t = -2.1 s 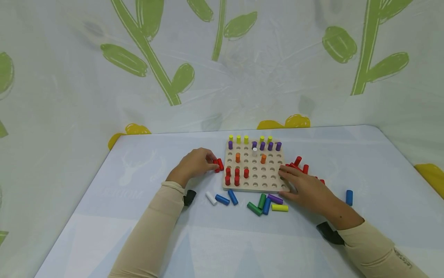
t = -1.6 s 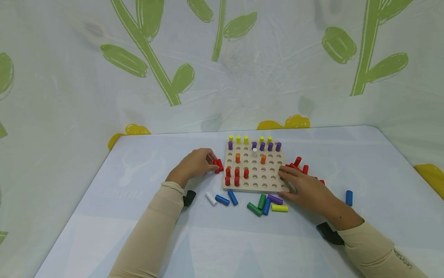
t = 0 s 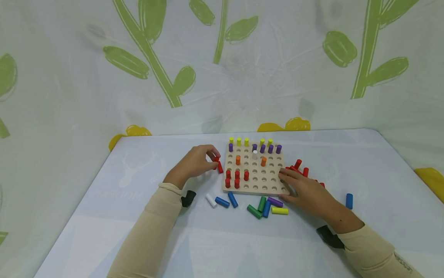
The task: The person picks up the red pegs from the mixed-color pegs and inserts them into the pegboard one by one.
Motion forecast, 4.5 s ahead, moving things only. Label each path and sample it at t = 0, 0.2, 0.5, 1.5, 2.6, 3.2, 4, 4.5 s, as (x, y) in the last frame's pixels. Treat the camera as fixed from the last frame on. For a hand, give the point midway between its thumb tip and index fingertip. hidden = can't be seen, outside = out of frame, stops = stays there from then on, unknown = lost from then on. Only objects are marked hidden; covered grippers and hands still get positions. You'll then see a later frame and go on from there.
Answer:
red cylindrical peg: (216, 160) (216, 158) (217, 157) (223, 154) (236, 162) (239, 167) (242, 170) (244, 173)
left hand: (218, 162) (218, 161) (219, 160) (225, 156) (236, 163) (239, 166) (242, 172) (244, 174)

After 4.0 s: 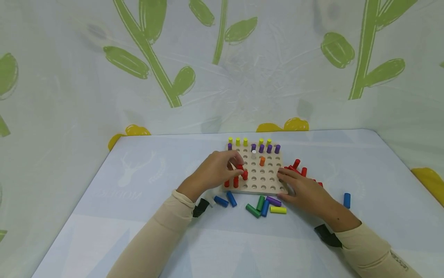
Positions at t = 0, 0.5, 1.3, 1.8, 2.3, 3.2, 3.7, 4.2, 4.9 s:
red cylindrical peg: (241, 170) (243, 173) (244, 179) (244, 181) stops
left hand: (241, 171) (243, 174) (245, 181) (245, 183) (245, 184) (245, 184) (244, 181) (233, 165) (219, 163)

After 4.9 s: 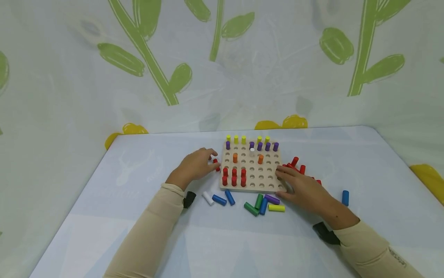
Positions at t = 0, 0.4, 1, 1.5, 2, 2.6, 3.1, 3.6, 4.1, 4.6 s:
red cylindrical peg: (216, 165) (216, 165) (216, 165) (216, 164) (217, 163) (218, 162) (216, 156) (216, 150) (221, 149) (228, 152)
left hand: (217, 161) (216, 163) (216, 166) (217, 166) (218, 167) (219, 165) (217, 159) (218, 152) (223, 150) (230, 153)

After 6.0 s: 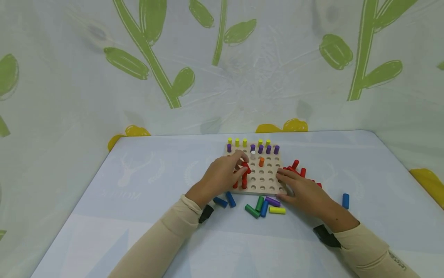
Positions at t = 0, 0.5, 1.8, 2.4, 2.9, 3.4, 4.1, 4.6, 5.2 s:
red cylindrical peg: (246, 168) (249, 173) (252, 175) stops
left hand: (246, 168) (250, 172) (253, 176) (247, 169) (229, 177) (227, 181) stops

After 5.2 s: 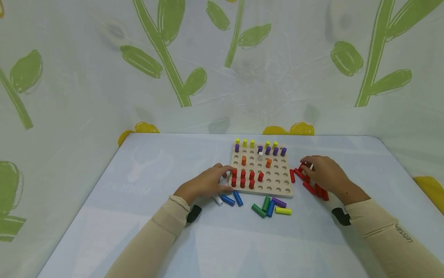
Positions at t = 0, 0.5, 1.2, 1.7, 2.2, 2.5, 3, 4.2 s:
red cylindrical peg: (302, 167) (302, 167) (300, 166) (294, 167) (289, 169) (286, 171) (279, 173) (262, 183)
right hand: (300, 169) (300, 169) (300, 167) (296, 167) (290, 169) (286, 171) (278, 174) (260, 183)

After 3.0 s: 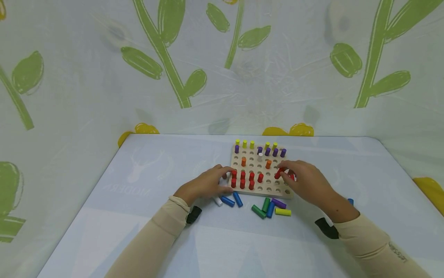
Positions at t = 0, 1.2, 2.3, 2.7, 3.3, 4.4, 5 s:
red cylindrical peg: (279, 174) (262, 183) stops
right hand: (278, 174) (259, 184) (258, 189) (266, 181) (290, 166) (296, 171) (295, 174)

